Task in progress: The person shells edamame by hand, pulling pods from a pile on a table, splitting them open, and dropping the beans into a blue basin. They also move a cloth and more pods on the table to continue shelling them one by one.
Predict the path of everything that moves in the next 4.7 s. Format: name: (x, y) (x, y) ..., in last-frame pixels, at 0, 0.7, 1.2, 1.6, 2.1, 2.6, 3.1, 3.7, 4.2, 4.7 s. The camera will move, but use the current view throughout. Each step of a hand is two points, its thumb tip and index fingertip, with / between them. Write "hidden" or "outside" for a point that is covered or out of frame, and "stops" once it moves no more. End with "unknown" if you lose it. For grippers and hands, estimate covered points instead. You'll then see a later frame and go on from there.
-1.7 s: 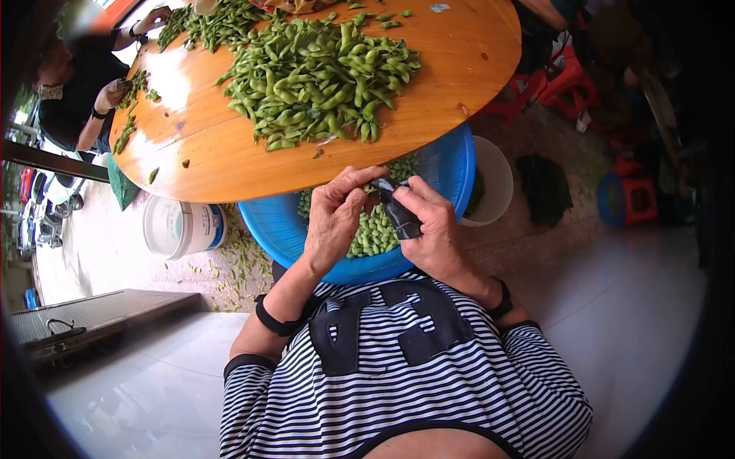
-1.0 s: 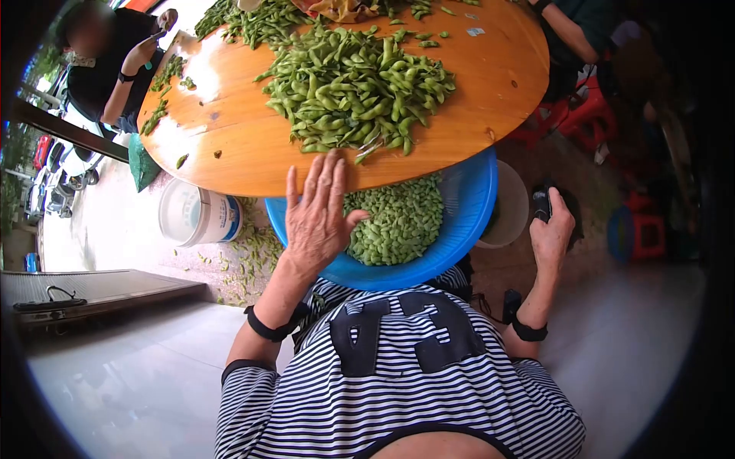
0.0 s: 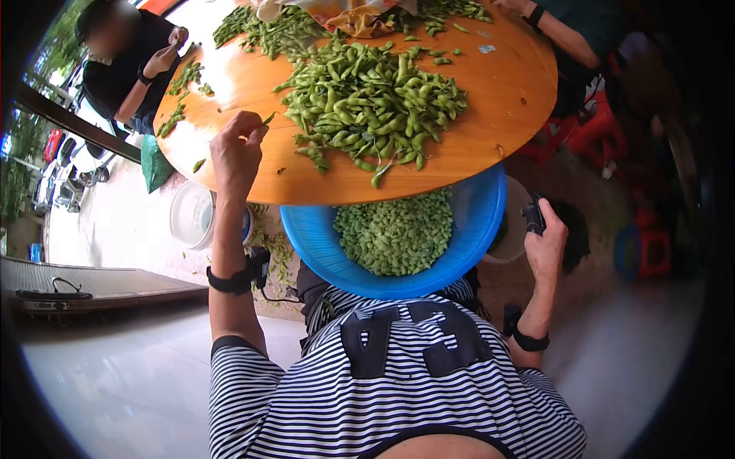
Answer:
black shelling tool: (534, 216) (449, 221) (451, 229) (443, 229) (450, 220) (445, 223) (439, 224) (487, 209) (510, 210) (449, 220)
green edamame pod: (268, 119) (429, 202) (427, 215) (420, 210) (429, 216) (427, 214) (422, 216) (462, 209) hidden hidden
green edamame pod: (378, 178) (378, 178) (378, 178) (378, 178) (378, 178) (378, 178) (378, 178) (378, 178) (382, 181) (416, 201)
left hand: (268, 131)/(267, 126) (420, 214)/(417, 212) (417, 221)/(418, 218) (422, 217)/(415, 209) (427, 226)/(419, 216) (422, 217)/(421, 232) (420, 220)/(421, 228) (414, 241)/(417, 238) (377, 188)/(373, 179) (408, 208)/(408, 209)
right hand: (532, 224)/(533, 201) (456, 233)/(435, 224) (455, 237)/(438, 227) (440, 242)/(431, 218) (445, 225)/(436, 204) (436, 226)/(430, 203) (436, 226)/(435, 205) (480, 211)/(481, 201) (508, 219)/(508, 194) (452, 228)/(432, 213)

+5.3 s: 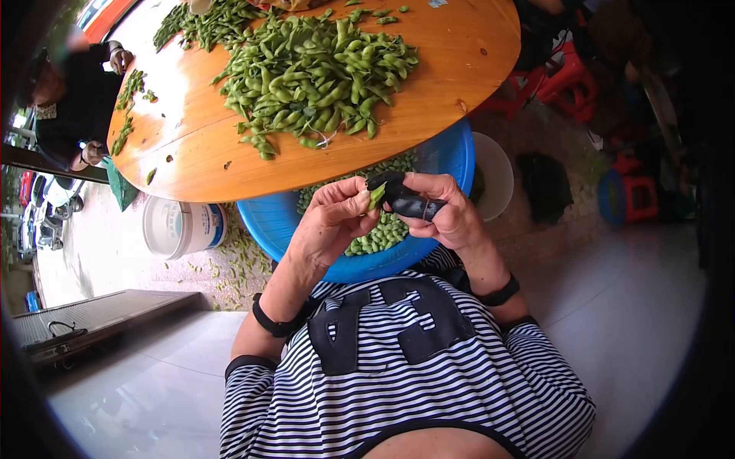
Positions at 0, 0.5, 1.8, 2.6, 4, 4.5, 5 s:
black shelling tool: (410, 201) (402, 204) (410, 197) (405, 201) (525, 167) (521, 172) (521, 172)
green edamame pod: (377, 195) (376, 186) (381, 168) (374, 180) hidden hidden hidden
left hand: (368, 190)/(371, 193) (387, 193)/(373, 192) (370, 181)/(373, 186) (378, 192)/(374, 191) (245, 75)/(252, 68) (122, 237)/(99, 233) (312, 147)/(312, 134)
right hand: (418, 211)/(394, 202) (403, 207)/(390, 185) (414, 208)/(389, 197) (410, 215)/(388, 200) (523, 170)/(531, 150) (519, 177)/(524, 156) (518, 171)/(522, 157)

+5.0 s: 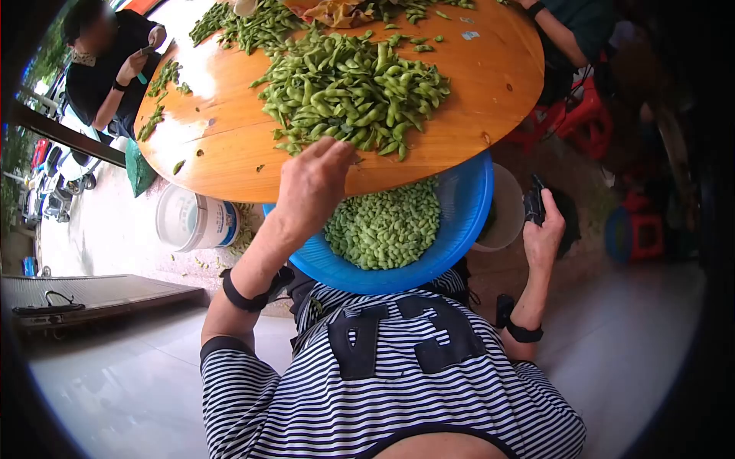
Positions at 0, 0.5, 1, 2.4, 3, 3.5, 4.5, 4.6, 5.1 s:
black shelling tool: (534, 204) (528, 203) (529, 205) (438, 227) (461, 219) (462, 216) (440, 216) stops
green edamame pod: (354, 158) (180, 46) hidden hidden hidden hidden hidden hidden hidden
green edamame pod: hidden (299, 156) (299, 156) (381, 202) hidden hidden hidden hidden hidden
green edamame pod: hidden hidden hidden (283, 152) (283, 152) (283, 152) (403, 195) (412, 199) (408, 211)
left hand: (347, 162)/(350, 150) (198, 68)/(200, 53) (164, 213)/(158, 194) (377, 209)/(380, 208) (188, 199)/(175, 203) (209, 178)/(205, 139) (400, 205)/(399, 204) (410, 206)/(410, 206) (403, 211)/(401, 213)
right hand: (532, 204)/(536, 190) (528, 207)/(532, 191) (528, 204)/(531, 192) (441, 237)/(432, 214) (458, 235)/(448, 212) (461, 233)/(450, 212) (436, 238)/(425, 199) (436, 238)/(423, 200) (440, 239)/(421, 218)

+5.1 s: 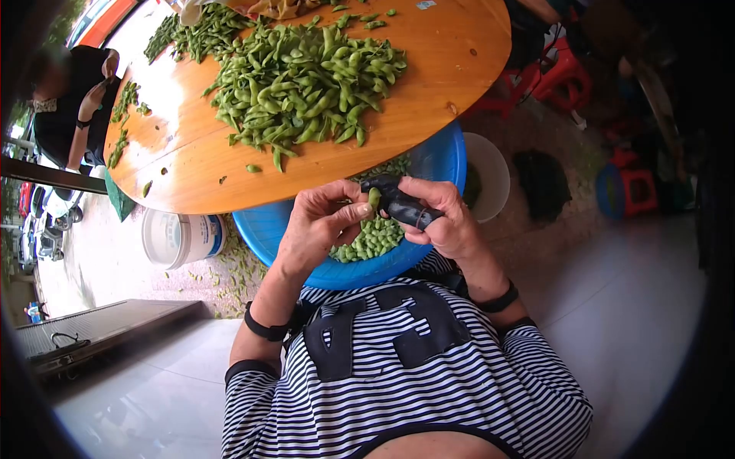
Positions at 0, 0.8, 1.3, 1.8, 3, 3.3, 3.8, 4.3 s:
black shelling tool: (403, 204) (396, 214) (385, 214) (400, 203) (408, 197) (498, 172) (487, 173) (399, 196)
green edamame pod: (374, 199) (362, 186) (361, 187) (375, 185) (374, 190) (474, 154) hidden hidden
green edamame pod: (277, 158) (277, 158) (277, 158) (277, 158) (277, 158) (277, 158) (267, 151) (364, 183)
left hand: (365, 200)/(363, 202) (361, 190)/(375, 200) (355, 189)/(375, 186) (368, 188)/(380, 187) (360, 199)/(373, 180) (361, 230)/(373, 221) (267, 164)/(263, 154) (355, 189)/(357, 194)
right hand: (409, 225)/(386, 205) (397, 229)/(387, 197) (388, 239)/(377, 202) (406, 210)/(399, 190) (407, 208)/(396, 196) (494, 178)/(485, 162) (484, 175)/(484, 154) (408, 218)/(380, 197)

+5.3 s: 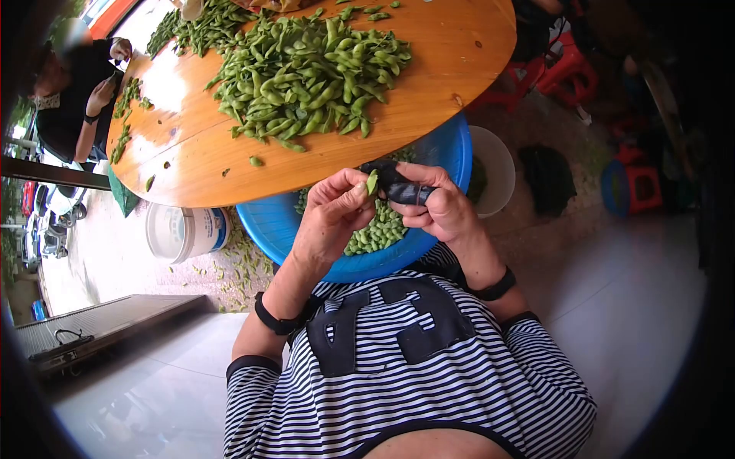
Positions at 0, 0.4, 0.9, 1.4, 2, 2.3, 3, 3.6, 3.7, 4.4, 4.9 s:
black shelling tool: (402, 188) (402, 197) (406, 198) (401, 200) (409, 197) (409, 200) (517, 167) (411, 190) (411, 192) (411, 196) (401, 205)
green edamame pod: (372, 182) (377, 188) (376, 196) (376, 191) (384, 186) (380, 189) (498, 148) hidden hidden hidden hidden
green edamame pod: (292, 145) (292, 145) (292, 145) (292, 145) (292, 145) (292, 145) (294, 146) (381, 175) (384, 177) (381, 188) (374, 178)
left hand: (363, 185)/(371, 187) (385, 202)/(371, 195) (365, 191)/(362, 195) (368, 196)/(375, 204) (379, 194)/(382, 193) (366, 195)/(370, 188) (283, 162)/(291, 142) (375, 184)/(375, 177) (380, 183)/(380, 179) (387, 194)/(384, 192) (370, 177)/(386, 186)
right hand: (409, 192)/(390, 189) (404, 203)/(391, 179) (414, 219)/(392, 202) (406, 206)/(392, 186) (414, 203)/(400, 184) (409, 212)/(399, 197) (521, 177)/(520, 151) (413, 198)/(398, 174) (413, 205)/(395, 180) (414, 210)/(387, 191) (407, 217)/(394, 187)

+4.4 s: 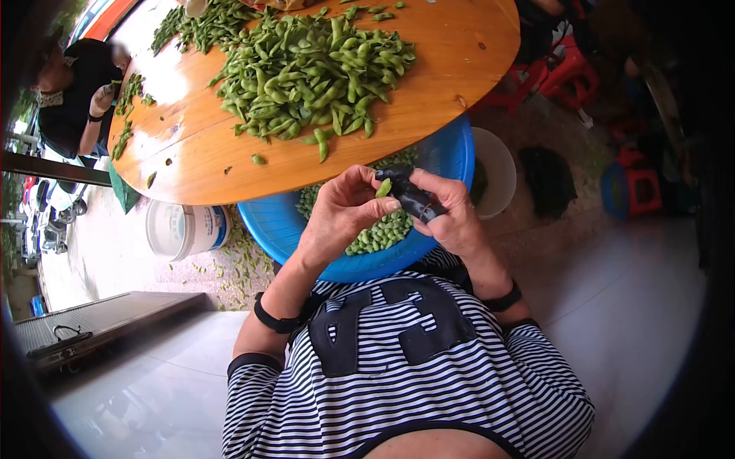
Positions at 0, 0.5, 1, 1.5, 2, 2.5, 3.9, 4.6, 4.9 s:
black shelling tool: (413, 196) (404, 206) (406, 202) (516, 176) (417, 188) (413, 186) (404, 203) (404, 204) (449, 183)
green edamame pod: (384, 188) (376, 178) (378, 184) (507, 151) hidden hidden hidden hidden hidden
green edamame pod: (322, 143) (322, 143) (322, 143) (322, 143) (334, 151) (372, 167) (371, 177) (378, 186) (429, 168)
left hand: (390, 194)/(387, 192) (374, 177)/(389, 186) (371, 187)/(385, 179) (366, 208)/(368, 196) (328, 167)/(326, 153) (361, 170)/(360, 160) (374, 182)/(385, 198) (369, 189)/(382, 182) (380, 206)/(397, 192)
right hand: (416, 211)/(390, 191) (409, 217)/(397, 188) (408, 207)/(398, 185) (519, 182)/(520, 155) (420, 198)/(402, 172) (415, 201)/(396, 175) (408, 210)/(395, 184) (408, 215)/(395, 185) (451, 192)/(447, 171)

